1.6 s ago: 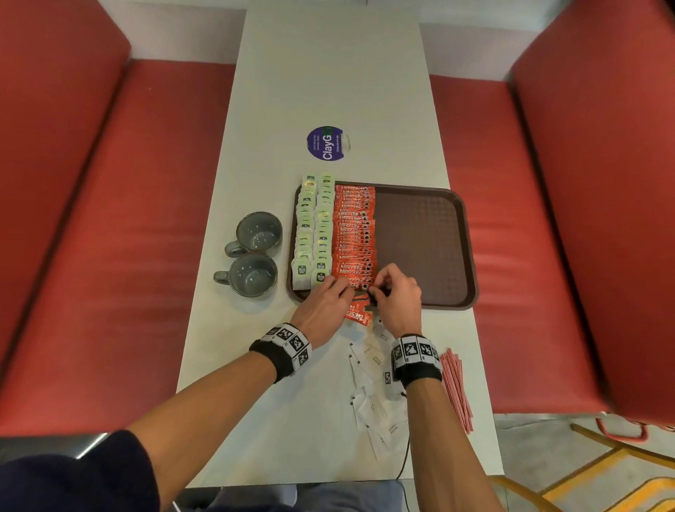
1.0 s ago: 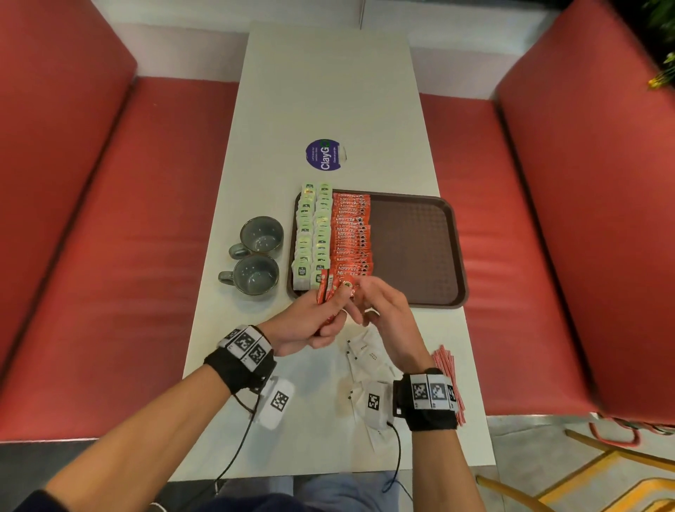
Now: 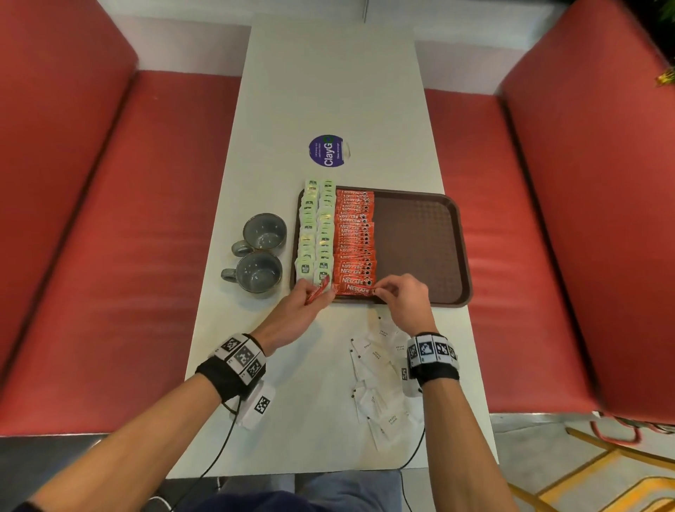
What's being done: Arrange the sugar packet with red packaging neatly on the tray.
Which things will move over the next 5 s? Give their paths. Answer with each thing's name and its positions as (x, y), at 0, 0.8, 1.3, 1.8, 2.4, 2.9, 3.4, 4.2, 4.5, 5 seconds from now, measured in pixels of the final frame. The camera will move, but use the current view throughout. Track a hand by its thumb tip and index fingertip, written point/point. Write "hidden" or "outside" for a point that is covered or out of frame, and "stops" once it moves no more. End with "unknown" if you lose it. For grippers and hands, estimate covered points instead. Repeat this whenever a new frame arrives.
red sugar packet: hidden (326, 296) (346, 297) (355, 289) (345, 291) hidden hidden hidden hidden hidden
red sugar packet: (319, 289) (316, 295) (313, 295) (328, 293) (316, 286) (332, 287) (334, 277) (354, 292) stops
left hand: (331, 288)/(325, 286) (331, 302)/(340, 306) (328, 293)/(326, 301) (341, 290)/(340, 295) (306, 286)/(303, 301) (328, 295)/(327, 296) (337, 290)/(336, 290) (346, 313)/(352, 290) (351, 318)/(354, 291) (347, 322)/(348, 291)
right hand: (376, 289)/(374, 291) (338, 284)/(336, 294) (352, 300)/(368, 288) (361, 280)/(370, 277) (351, 290)/(349, 288) (352, 267)/(350, 282) (341, 301)/(345, 297) (374, 291)/(370, 291) (371, 292)/(373, 288) (370, 270)/(376, 251)

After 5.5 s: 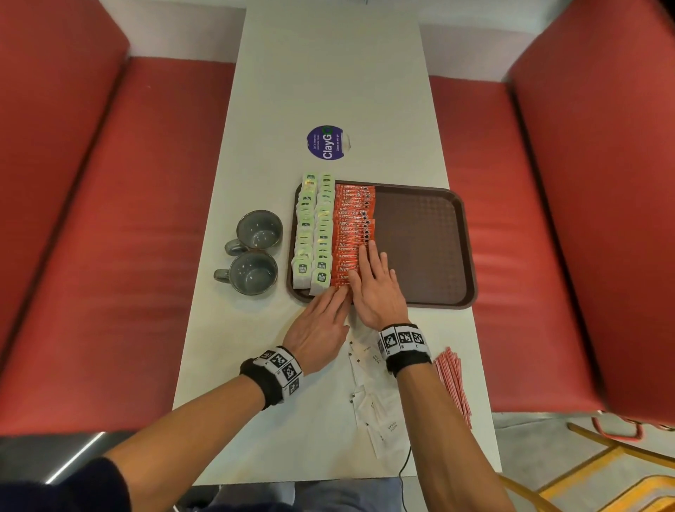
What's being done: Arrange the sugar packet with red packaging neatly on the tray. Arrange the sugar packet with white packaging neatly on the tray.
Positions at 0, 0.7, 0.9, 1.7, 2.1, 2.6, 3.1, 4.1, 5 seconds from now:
stack of white sugar packets: hidden hidden hidden (355, 377) (372, 373) (368, 386) (436, 361) (428, 328) (386, 302)
left hand: (346, 326)/(348, 291) (289, 371)/(299, 372) (278, 398)/(289, 395) (357, 396)/(346, 349) (374, 391)/(371, 355) (378, 408)/(367, 361) (445, 351)/(458, 337) (431, 305)/(439, 300) (393, 274)/(411, 285)
right hand: (353, 270)/(365, 245) (421, 372)/(417, 360) (405, 429)/(420, 412) (406, 369)/(431, 358) (389, 375)/(382, 358) (422, 375)/(417, 377) (430, 389)/(444, 394) (450, 296)/(452, 304) (470, 281)/(466, 274)

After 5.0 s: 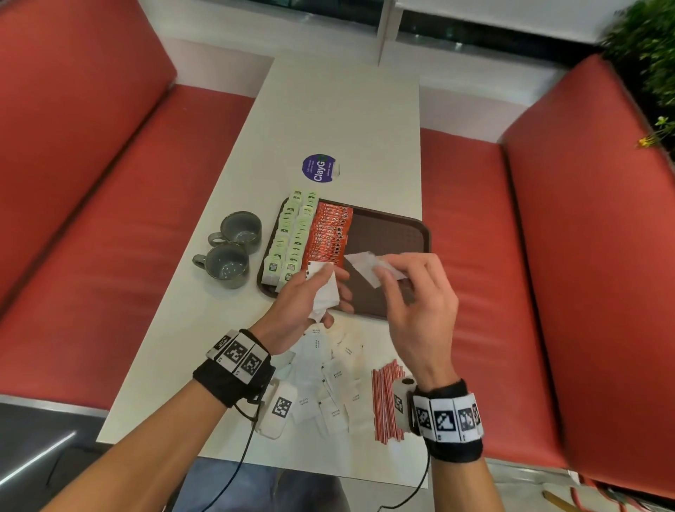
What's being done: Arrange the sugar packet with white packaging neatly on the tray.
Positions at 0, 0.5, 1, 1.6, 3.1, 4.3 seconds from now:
stack of white sugar packets: (323, 289) (335, 282) (325, 279) (307, 254) (308, 238) (305, 246)
white sugar packet: hidden hidden (360, 275) (369, 215) (360, 204) (360, 204)
white sugar packet: hidden hidden hidden hidden (330, 237) (381, 217)
left hand: (329, 264)/(348, 279) (342, 271)/(351, 271) (339, 272)/(343, 264) (310, 248)/(313, 236) (324, 232)/(328, 227) (320, 231)/(315, 230)
right hand: (386, 272)/(383, 267) (357, 308)/(359, 296) (366, 276)/(370, 279) (372, 213)/(378, 211) (339, 225)/(341, 234) (386, 221)/(393, 215)

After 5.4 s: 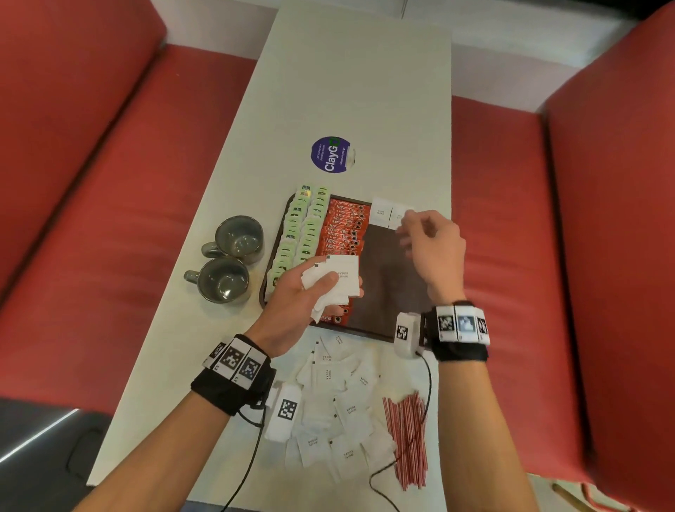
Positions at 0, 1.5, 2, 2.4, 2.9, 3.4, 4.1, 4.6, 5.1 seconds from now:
stack of white sugar packets: (332, 281) (340, 272) (317, 278) (311, 273) (316, 273) (336, 274) (321, 272) stops
white sugar packet: hidden (380, 287) (390, 218) (381, 216) stops
white sugar packet: hidden hidden hidden hidden hidden (353, 265) (363, 270) (409, 235) (401, 226)
left hand: (335, 275)/(341, 259) (361, 272)/(353, 256) (327, 267)/(326, 259) (320, 263)/(319, 254) (320, 265)/(325, 252) (345, 271)/(345, 259) (351, 275)/(346, 262) (341, 268)/(335, 258) (319, 272)/(330, 258)
right hand: (412, 213)/(404, 224) (386, 287)/(399, 280) (395, 229)/(402, 225) (391, 228)/(395, 224) (396, 220)/(401, 220) (356, 274)/(355, 270) (389, 280)/(381, 273) (413, 244)/(420, 240) (408, 232)/(412, 230)

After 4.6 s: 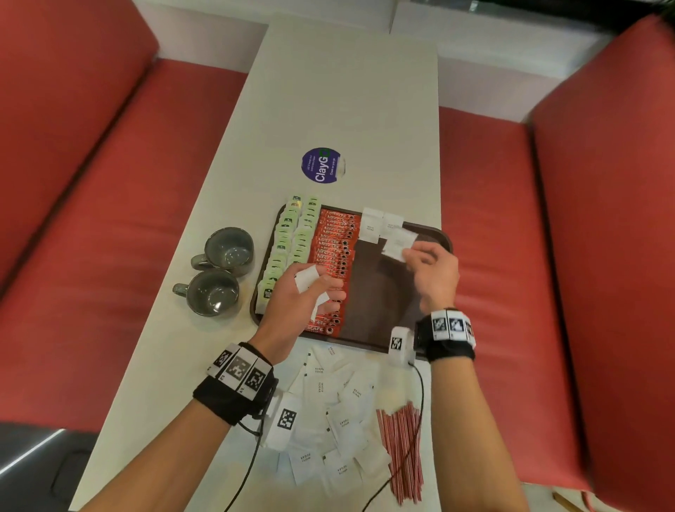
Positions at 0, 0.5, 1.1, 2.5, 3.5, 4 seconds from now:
stack of white sugar packets: (311, 287) (308, 285) (317, 279) (297, 297) hidden hidden
white sugar packet: (399, 244) (391, 235) hidden (392, 229) stops
white sugar packet: hidden hidden (317, 273) (382, 242) (367, 235) (368, 236)
white sugar packet: hidden hidden hidden hidden (322, 273) (336, 297)
left hand: (331, 278)/(325, 268) (309, 282)/(320, 268) (315, 280)/(324, 263) (305, 287)/(321, 278) (316, 278)/(311, 272) (341, 278)/(336, 276)
right hand: (403, 252)/(410, 248) (399, 240)/(402, 238) (382, 223)/(380, 231) (387, 242)/(389, 250) (373, 216)/(378, 225) (346, 298)/(348, 296)

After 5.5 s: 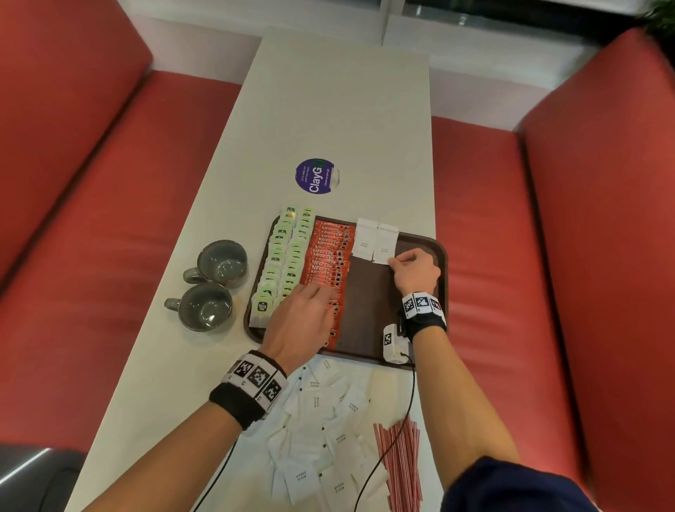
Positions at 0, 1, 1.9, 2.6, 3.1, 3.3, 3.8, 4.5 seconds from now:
stack of white sugar packets: hidden (314, 451) (315, 418) (306, 400) (307, 399) (307, 394) (310, 376) (307, 369)
left hand: (331, 305)/(334, 295) (303, 482)/(314, 433) (304, 391)/(305, 394) (298, 387)/(289, 367) (277, 369)/(306, 366) (280, 361)/(318, 355) (313, 354)/(317, 348) (337, 350)/(333, 348)
right hand: (396, 259)/(400, 260) outside/(334, 434) (312, 442)/(326, 408) (318, 414)/(319, 403) (323, 404)/(321, 392) (311, 394)/(308, 380) (340, 377)/(335, 377) (374, 373)/(362, 362)

